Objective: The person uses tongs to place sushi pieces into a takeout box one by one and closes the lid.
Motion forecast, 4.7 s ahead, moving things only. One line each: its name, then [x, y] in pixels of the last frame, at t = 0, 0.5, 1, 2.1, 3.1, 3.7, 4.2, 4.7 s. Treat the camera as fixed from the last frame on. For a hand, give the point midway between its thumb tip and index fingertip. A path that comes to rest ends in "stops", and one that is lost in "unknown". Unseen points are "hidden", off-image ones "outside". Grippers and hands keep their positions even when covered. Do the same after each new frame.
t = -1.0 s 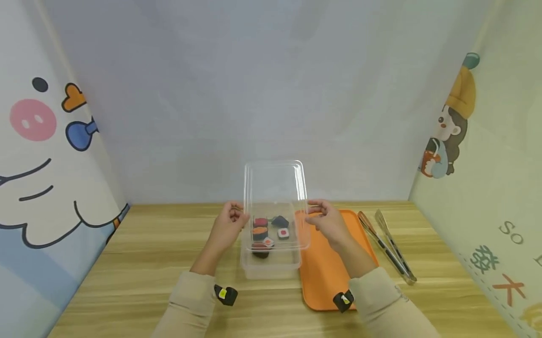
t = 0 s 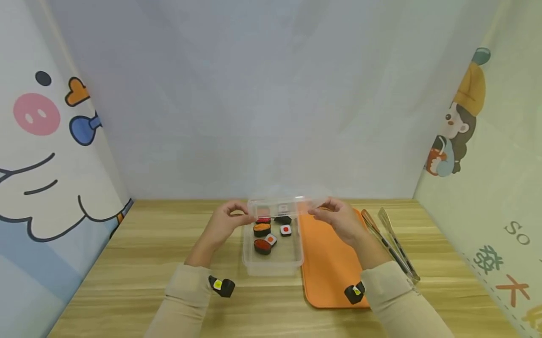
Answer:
clear plastic box lid: [287, 207] [281, 218] [274, 231] [273, 231] [272, 231] [272, 232] [273, 231] hidden
left hand: [250, 213] [249, 212] [250, 218] [254, 235] [253, 234] [251, 231] [254, 215] unknown
right hand: [309, 208] [304, 210] [291, 217] [285, 227] [284, 228] [285, 225] [285, 212] unknown

